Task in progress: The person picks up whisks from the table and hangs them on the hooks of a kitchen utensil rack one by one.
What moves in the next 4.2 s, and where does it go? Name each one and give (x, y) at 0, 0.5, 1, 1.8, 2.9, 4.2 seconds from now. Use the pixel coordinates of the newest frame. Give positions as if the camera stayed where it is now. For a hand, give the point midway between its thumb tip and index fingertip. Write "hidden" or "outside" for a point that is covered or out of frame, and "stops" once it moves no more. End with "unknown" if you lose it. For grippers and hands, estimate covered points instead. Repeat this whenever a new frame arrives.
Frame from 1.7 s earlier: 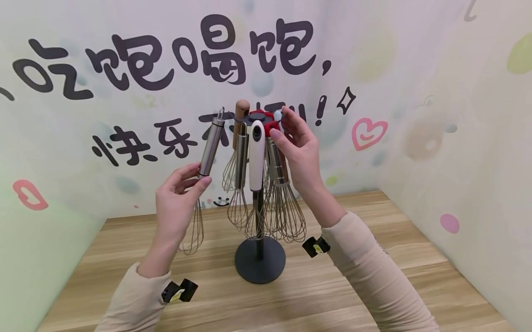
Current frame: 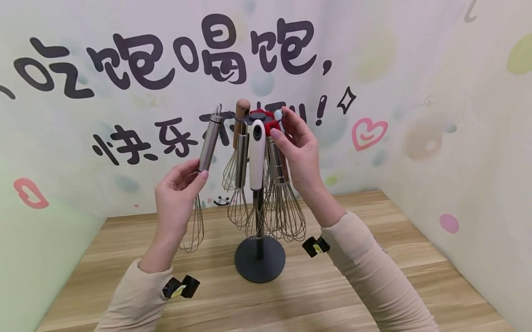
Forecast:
stainless steel whisk: (205, 165) (208, 166) (210, 166) (214, 171) (227, 175) hidden
left hand: (203, 166) (207, 166) (208, 167) (213, 171) (225, 178) unknown

